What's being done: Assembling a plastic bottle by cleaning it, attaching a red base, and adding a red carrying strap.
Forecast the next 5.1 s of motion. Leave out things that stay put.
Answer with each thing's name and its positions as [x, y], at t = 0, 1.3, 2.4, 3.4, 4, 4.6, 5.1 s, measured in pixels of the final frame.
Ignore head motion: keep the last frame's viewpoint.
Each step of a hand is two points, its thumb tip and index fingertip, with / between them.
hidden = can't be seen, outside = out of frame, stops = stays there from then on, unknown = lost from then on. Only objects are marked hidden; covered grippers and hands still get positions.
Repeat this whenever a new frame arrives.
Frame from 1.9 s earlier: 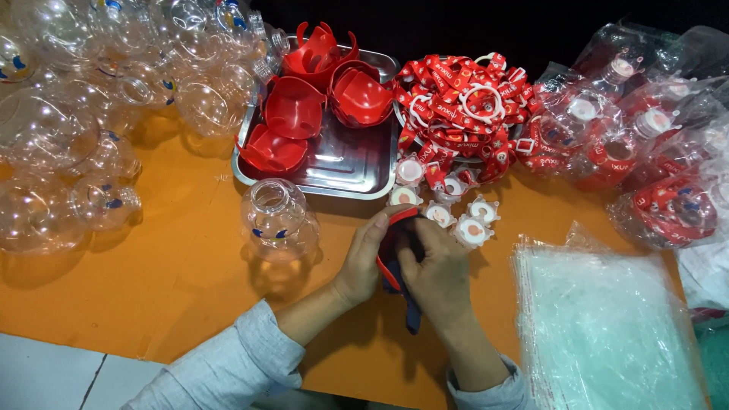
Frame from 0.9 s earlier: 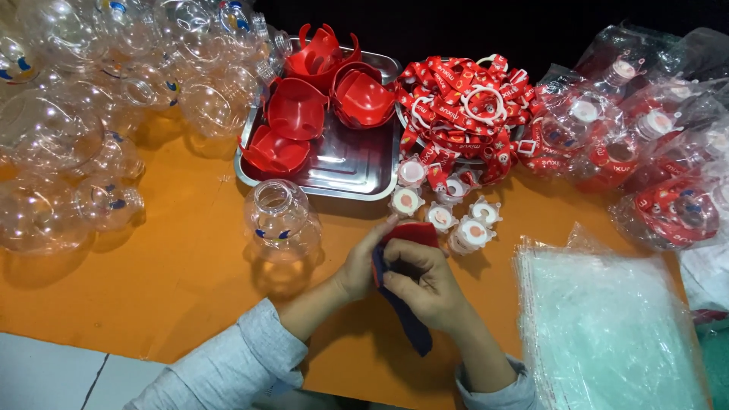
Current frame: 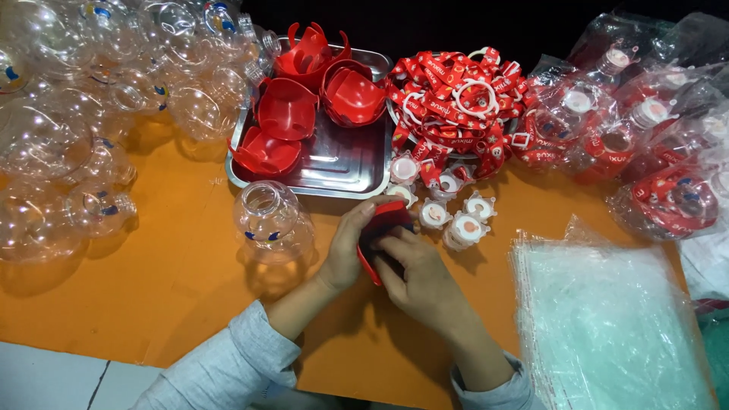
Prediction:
red plastic bottle base: [380, 233] [402, 211] hidden [413, 247] [423, 256] [410, 249] [416, 252]
dark blue cloth: [385, 233] [438, 236] [393, 203] [424, 217] [467, 203] [436, 208] [440, 221]
left hand: [373, 208]/[408, 201] [383, 184]/[406, 197] [368, 203]/[397, 205] [421, 263]/[423, 265] [411, 249]/[429, 245] [394, 222]/[410, 232] [396, 218]/[416, 220]
right hand: [376, 255]/[365, 253] [447, 199]/[454, 199] [386, 238]/[388, 208] [460, 206]/[430, 210] [515, 198]/[484, 228] [458, 194]/[442, 203] [453, 199]/[445, 197]

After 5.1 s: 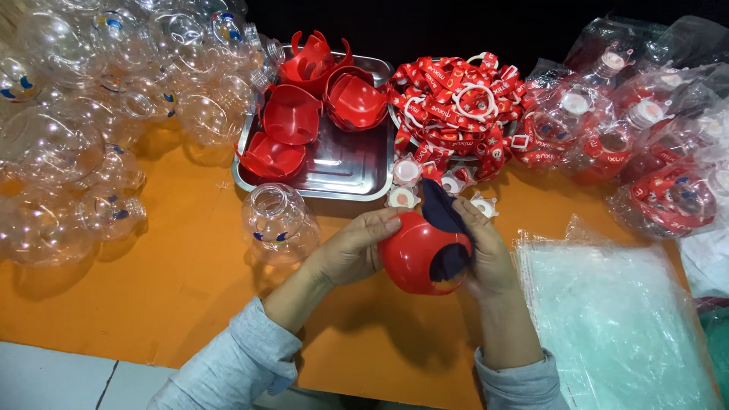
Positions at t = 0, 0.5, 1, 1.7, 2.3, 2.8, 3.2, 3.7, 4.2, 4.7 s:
red plastic bottle base: [421, 253] [409, 217] [391, 213] [401, 251] hidden hidden hidden hidden [415, 262] [426, 255]
dark blue cloth: [444, 222] [461, 210] [417, 200] [413, 211] [384, 234] [376, 239] [403, 235] [403, 235] [431, 243] [464, 218]
left hand: [402, 220]/[421, 221] [391, 202]/[404, 192] [374, 188]/[398, 188] [370, 214]/[428, 212] [358, 204]/[414, 211] [348, 200]/[404, 204] [387, 239]/[429, 233] [396, 244]/[435, 249] [427, 257]/[415, 281] [414, 235]/[417, 269]
right hand: [456, 201]/[448, 199] [456, 222]/[465, 212] [397, 239]/[419, 193] [421, 235]/[423, 184] [391, 237]/[386, 203] [378, 251]/[367, 212] [426, 234]/[410, 206] [422, 233]/[406, 211] [453, 204]/[444, 247] [503, 192]/[468, 224]

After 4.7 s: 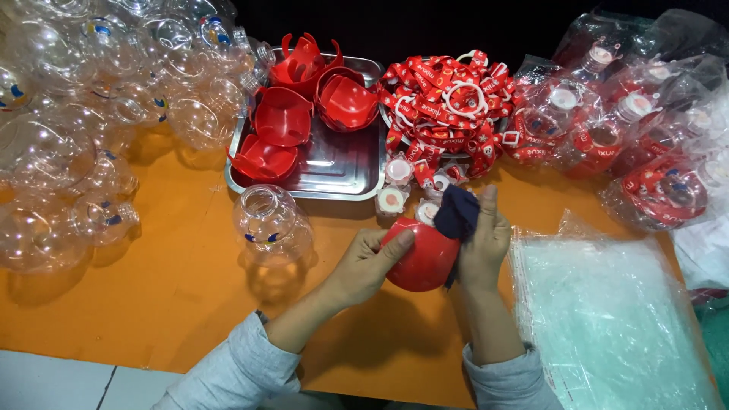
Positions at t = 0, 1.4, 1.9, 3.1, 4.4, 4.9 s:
red plastic bottle base: [420, 255] [389, 229] [371, 224] [386, 233] [374, 193] [377, 203]
dark blue cloth: [457, 218] [406, 191] [384, 192] [389, 193] [365, 213] [410, 209]
left hand: [408, 235]/[411, 269] [369, 209]/[402, 212] [361, 204]/[388, 199] [361, 223]/[409, 217] [337, 189]/[371, 184] [343, 183]/[373, 181]
right hand: [495, 191]/[461, 223] [409, 234]/[412, 192] [366, 262]/[375, 204] [376, 270]/[381, 201] [388, 250]/[356, 228] [425, 226]/[420, 186]

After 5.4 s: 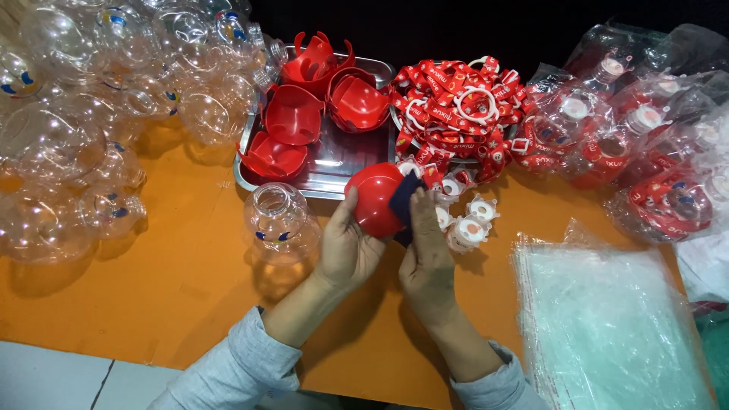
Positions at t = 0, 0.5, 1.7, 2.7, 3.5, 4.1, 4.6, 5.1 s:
red plastic bottle base: [377, 200] hidden [400, 244] [397, 243] [392, 229] [400, 238] [391, 206] [388, 201]
dark blue cloth: [404, 202] [387, 211] [409, 214] [404, 216] [387, 221] [413, 210] [389, 230] [384, 223]
left hand: [355, 184]/[386, 180] [372, 210]/[417, 212] [380, 236]/[421, 258] [366, 213]/[422, 225] [350, 207]/[408, 217] [371, 222]/[406, 258] [364, 181]/[393, 202] [366, 179]/[384, 194]
right hand: [423, 237]/[412, 199] [385, 250]/[380, 211] [426, 249]/[408, 207] [414, 254]/[400, 208] [385, 264]/[376, 216] [411, 249]/[418, 198] [378, 253]/[362, 232] [394, 250]/[385, 218]

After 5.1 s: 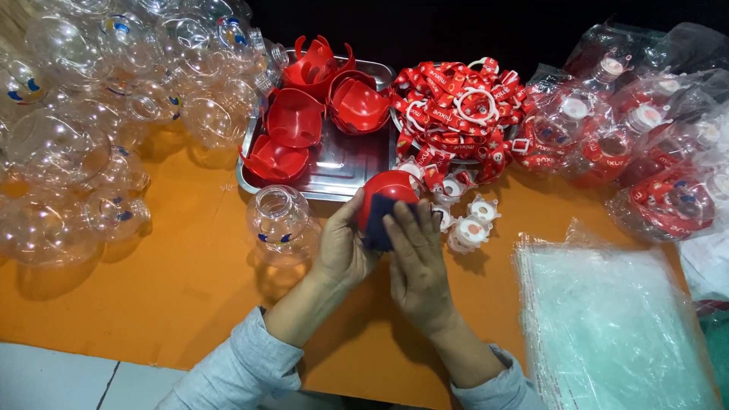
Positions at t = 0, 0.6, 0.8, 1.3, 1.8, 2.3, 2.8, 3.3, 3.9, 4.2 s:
red plastic bottle base: [387, 200] [386, 203] [385, 202] [401, 207] [410, 218] [408, 224] [396, 229] [394, 251] [396, 255] [400, 261]
dark blue cloth: [384, 222] [410, 226] [410, 229] [437, 227] [411, 242] [436, 234] [445, 236] [422, 226] [400, 247] [411, 237]
left hand: [366, 179]/[384, 193] [361, 180]/[380, 176] [358, 180]/[379, 172] [384, 201]/[406, 190] [409, 241]/[425, 234] [413, 222]/[409, 204] [389, 213]/[395, 224] [391, 229]/[385, 227] [372, 193]/[413, 220] [397, 207]/[426, 202]
right hand: [393, 249]/[385, 217] [424, 229]/[423, 203] [425, 228]/[419, 208] [467, 215]/[450, 207] [433, 236]/[428, 199] [477, 211]/[458, 212] [498, 209]/[473, 219] [450, 213]/[454, 207] [388, 246]/[394, 232] [410, 229]/[415, 221]

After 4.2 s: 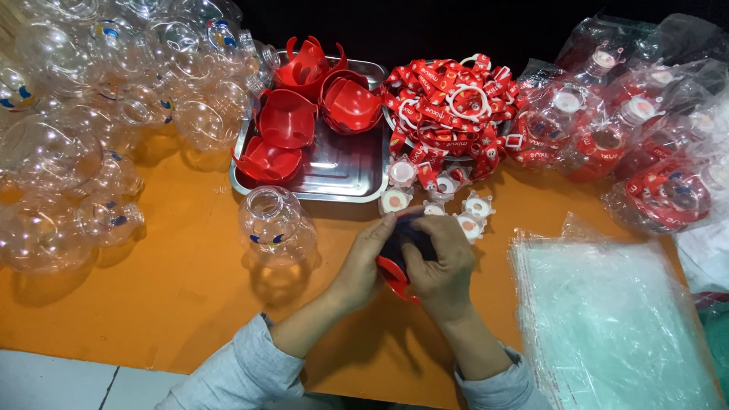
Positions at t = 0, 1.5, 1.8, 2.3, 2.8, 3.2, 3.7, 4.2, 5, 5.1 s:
red plastic bottle base: [396, 266] [387, 259] [384, 257] [380, 250] [382, 243] [384, 250] [382, 260] stops
dark blue cloth: [407, 241] [392, 266] [404, 245] [386, 259] [393, 300] [397, 301] [401, 248] [401, 252] [399, 263] [399, 263]
left hand: [392, 212]/[421, 206] [388, 205]/[421, 219] [383, 198]/[417, 211] [378, 204]/[409, 217] [370, 199]/[415, 225] [380, 207]/[417, 228] [381, 192]/[410, 205] [380, 198]/[409, 221] [385, 205]/[415, 222] [387, 206]/[418, 222]
right hand: [406, 233]/[410, 225] [391, 253]/[387, 238] [414, 231]/[422, 233] [378, 262]/[373, 246] [379, 284]/[363, 274] [380, 286]/[367, 279] [401, 233]/[414, 222] [393, 230]/[419, 202] [385, 242]/[394, 225] [385, 241]/[393, 224]

